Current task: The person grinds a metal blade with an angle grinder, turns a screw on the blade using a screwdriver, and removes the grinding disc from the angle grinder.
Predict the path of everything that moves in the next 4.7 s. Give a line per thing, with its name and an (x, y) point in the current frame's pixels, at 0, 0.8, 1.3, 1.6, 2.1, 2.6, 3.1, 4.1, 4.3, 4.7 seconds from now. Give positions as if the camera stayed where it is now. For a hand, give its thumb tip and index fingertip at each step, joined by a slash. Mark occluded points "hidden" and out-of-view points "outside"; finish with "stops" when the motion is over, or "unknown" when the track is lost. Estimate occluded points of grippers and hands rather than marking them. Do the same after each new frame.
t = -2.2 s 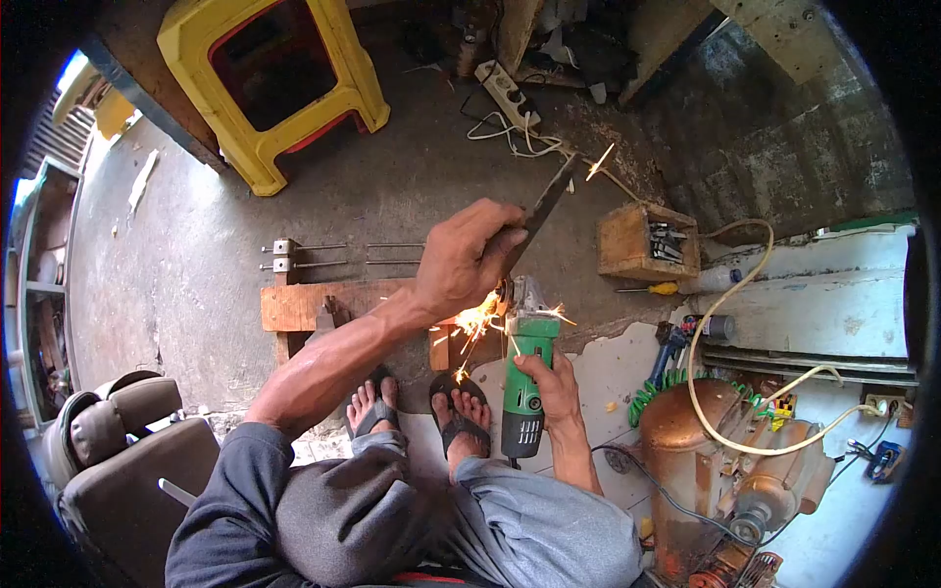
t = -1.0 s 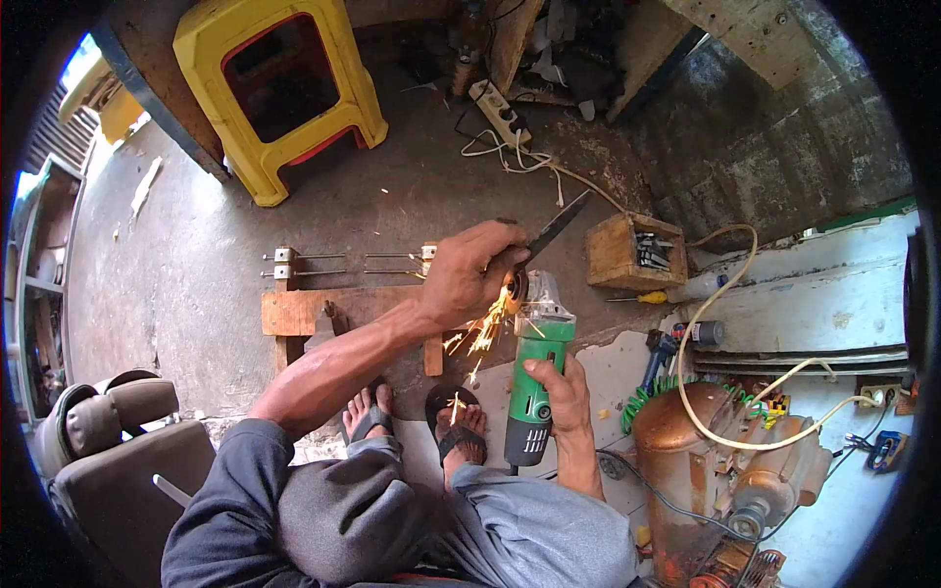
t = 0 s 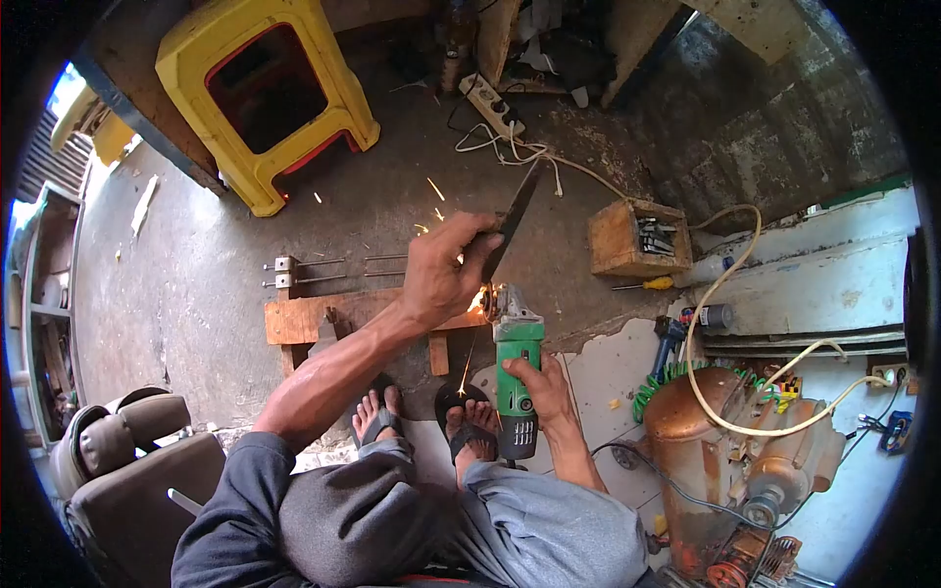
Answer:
long dark metal blade: (512, 220) (454, 230) (440, 233) (447, 235) (409, 251) (402, 266) (401, 268) (413, 271) (433, 291) (466, 301)
green angle grinder: (516, 370) (513, 367) (515, 371) (510, 371) (523, 359) (511, 355) (501, 349) (533, 359) stops
left hand: (494, 242)/(493, 228) (447, 251)/(444, 240) (440, 246)/(433, 237) (446, 252)/(438, 240) (414, 255)/(398, 260) (413, 271)/(399, 269) (413, 274)/(404, 266) (394, 271)/(382, 267) (402, 291)/(399, 291) (424, 321)/(441, 329)
right hand: (511, 360)/(508, 359) (501, 365)/(499, 358) (507, 363)/(509, 361) (502, 364)/(505, 362) (512, 357)/(526, 350) (499, 357)/(523, 342) (488, 359)/(513, 336) (519, 362)/(542, 353) (520, 364)/(544, 354) (521, 373)/(555, 346)

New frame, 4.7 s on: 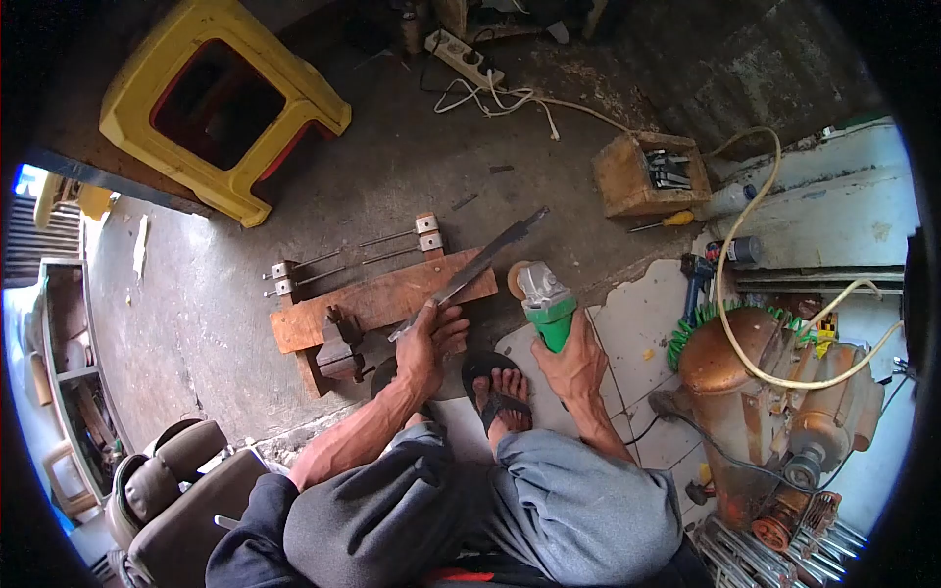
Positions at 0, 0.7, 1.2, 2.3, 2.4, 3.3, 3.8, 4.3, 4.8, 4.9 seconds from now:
green angle grinder: (551, 320) (540, 300) (529, 303) (540, 294) (540, 295) (558, 284) (558, 283) (549, 292) (583, 322) (582, 321)
left hand: (428, 302)/(450, 306) (425, 300)/(442, 300) (425, 298)/(441, 299) (421, 298)/(433, 296) (422, 296)/(435, 295) (423, 295)/(434, 294) (423, 297)/(435, 296) (420, 293)/(433, 294) (428, 310)/(458, 318) (452, 323)/(472, 338)
right hand: (541, 341)/(573, 307) (532, 320)/(565, 276) (529, 324)/(559, 279) (535, 319)/(565, 275) (537, 319)/(568, 276) (551, 307)/(583, 270) (550, 305)/(584, 268) (541, 312)/(573, 278) (570, 325)/(597, 313) (568, 326)/(596, 314)

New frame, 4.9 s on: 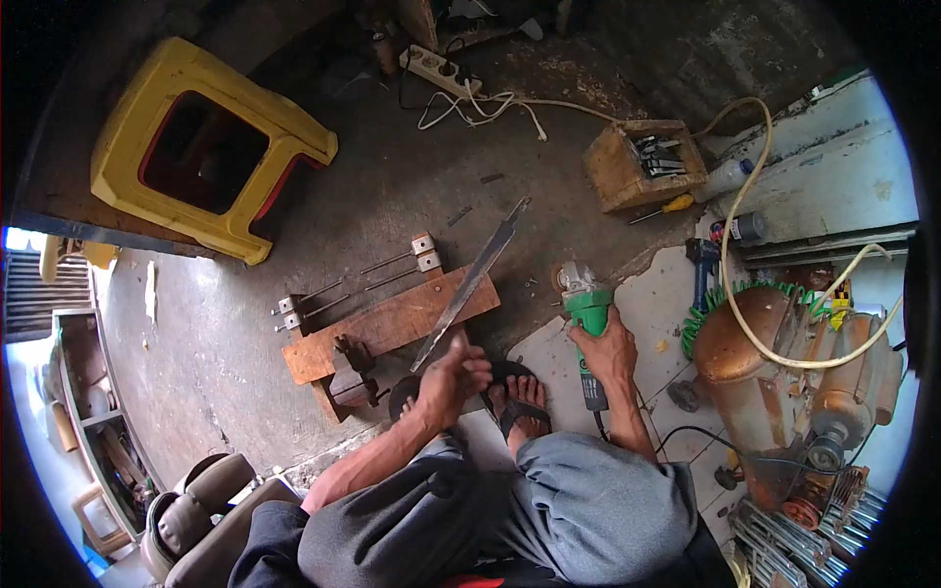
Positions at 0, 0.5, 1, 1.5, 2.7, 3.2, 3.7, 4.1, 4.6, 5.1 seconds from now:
long dark metal blade: (472, 281) (477, 270) (474, 280) (476, 273) (488, 263) (486, 264) (485, 256) (484, 263) (485, 257) (479, 254)
green angle grinder: (588, 323) (585, 321) (581, 321) (575, 322) (535, 310) (534, 271) (532, 310) (530, 284) (536, 251) (528, 293)
left hand: (457, 340)/(480, 353) (448, 359)/(432, 324) (434, 350)/(418, 343) (468, 351)/(466, 358) (491, 328)/(493, 338) stops
right hand: (575, 330)/(602, 314) (570, 329)/(596, 312) (567, 329)/(590, 311) (562, 333)/(585, 312) (525, 330)/(557, 284) (525, 291)/(556, 249) (530, 330)/(558, 283) (527, 305)/(556, 259) (533, 272)/(559, 228) (529, 318)/(551, 269)

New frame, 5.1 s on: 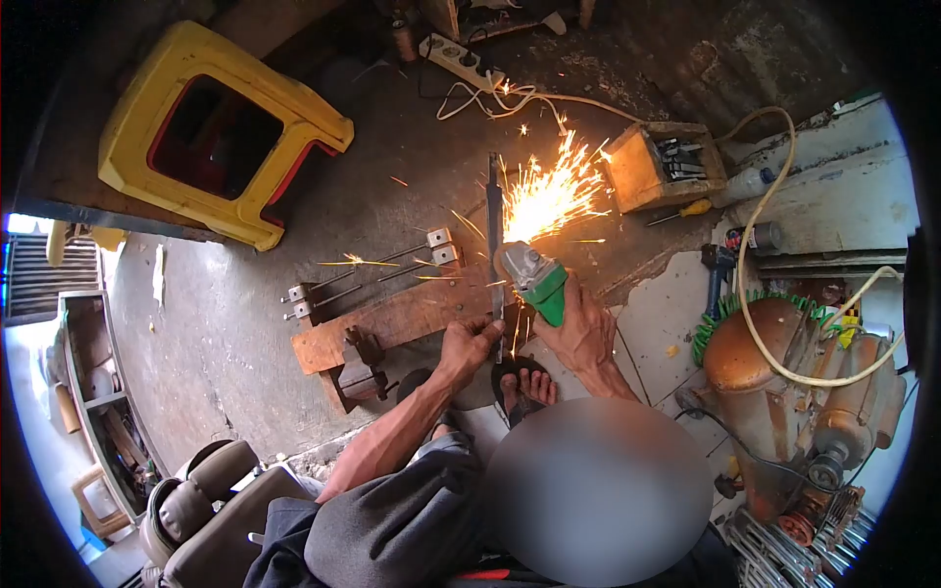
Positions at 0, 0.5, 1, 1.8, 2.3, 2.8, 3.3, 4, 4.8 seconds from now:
long dark metal blade: (496, 250) (496, 248) (495, 251) (493, 249) (493, 251) (489, 250) (488, 246) (488, 261) (466, 253)
green angle grinder: (544, 293) (544, 293) (544, 266) (579, 296) (579, 298) (581, 305) (583, 308) (584, 312) (590, 320)
left hand: (500, 324)/(501, 334) (498, 325)/(501, 335) (501, 323)/(503, 333) (492, 324)/(498, 330) (474, 318)/(490, 325) (470, 319)/(487, 323) (471, 320)/(488, 325) (477, 316)/(490, 317) (480, 328)/(465, 327)
right hand: (544, 318)/(568, 269) (544, 317)/(568, 273) (544, 288)/(570, 248) (566, 313)/(597, 284) (564, 315)/(595, 287) (566, 318)/(594, 294) (568, 321)/(597, 297) (571, 321)/(596, 299) (576, 324)/(597, 312)

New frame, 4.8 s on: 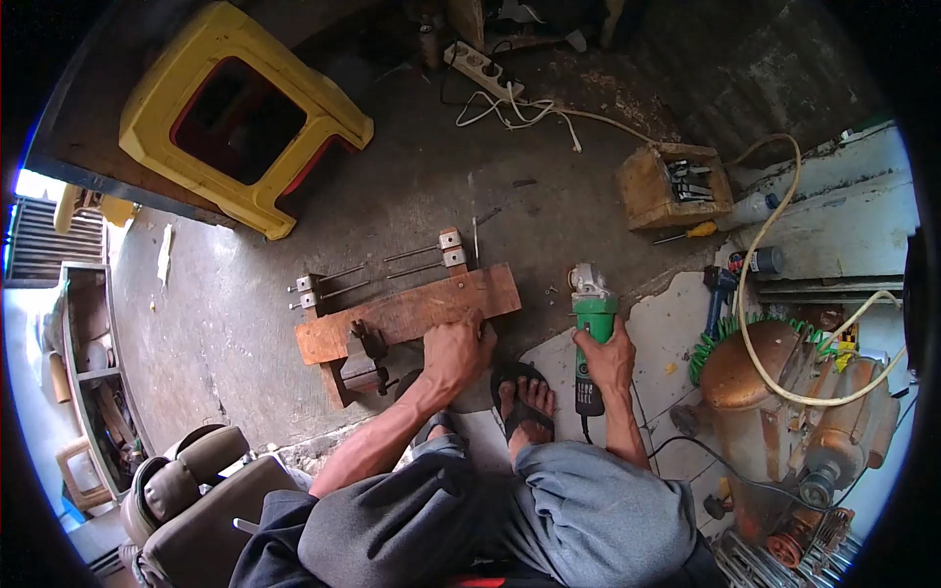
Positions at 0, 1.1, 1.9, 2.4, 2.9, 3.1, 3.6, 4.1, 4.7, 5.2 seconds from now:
green angle grinder: (593, 331) (592, 332) (601, 326) (607, 320) (606, 324) (606, 321) (606, 323) (609, 322) (655, 332) (662, 338)
left hand: (486, 330)/(471, 329) (479, 326)/(469, 327) (576, 417)/(600, 388) (567, 413)/(595, 390) (568, 410)/(602, 391) (561, 407)/(600, 389) (569, 406)/(601, 391) (600, 393)/(568, 377) (540, 436)/(544, 420) (502, 335)/(513, 341)
right hand: (579, 334)/(600, 323) (579, 334)/(594, 324) (608, 317)/(587, 318) (615, 314)/(599, 314) (623, 312)/(600, 312) (625, 309)/(600, 310) (628, 310)/(599, 311) (610, 322)/(597, 317) (645, 333)/(656, 326) (650, 338)/(674, 334)

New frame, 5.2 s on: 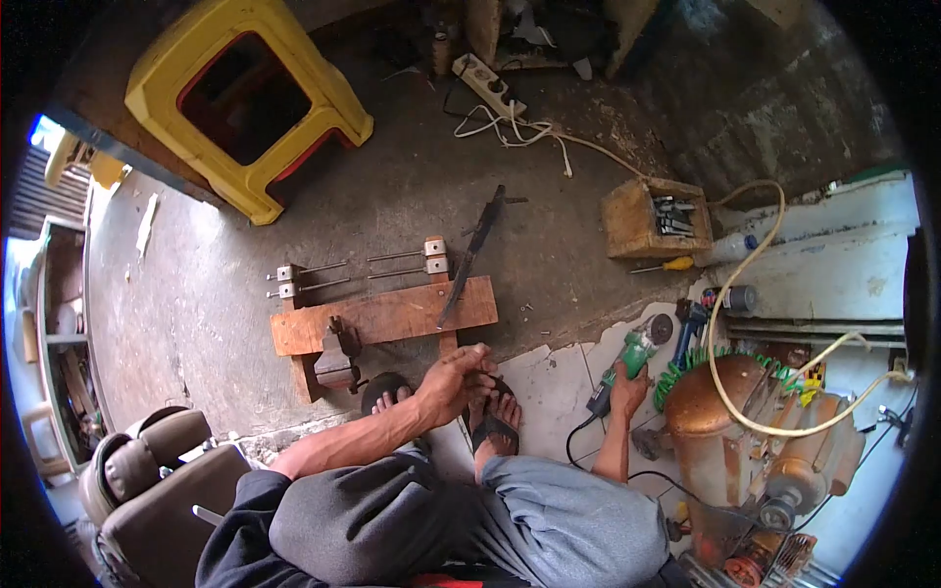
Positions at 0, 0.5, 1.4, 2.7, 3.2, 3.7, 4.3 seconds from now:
long dark metal blade: (469, 256) (450, 254) (418, 266) stops
small dark metal strip: (515, 200) (515, 200) (515, 200) (531, 232) (570, 369) (604, 391) hidden
small dark metal strip: (472, 231) (472, 231) (473, 223) (537, 226) (589, 376) (631, 417) hidden
left hand: (478, 346)/(487, 352) (425, 312)/(438, 311) (408, 362)/(427, 361) (420, 387)/(432, 390) (446, 405)/(447, 406) (460, 405)/(457, 399) (527, 381)/(520, 375)
right hand: (619, 362)/(642, 360) (606, 366)/(634, 360) (483, 234)/(481, 220) (523, 237)/(531, 233) (565, 369)/(567, 368) (597, 396)/(605, 386) unknown

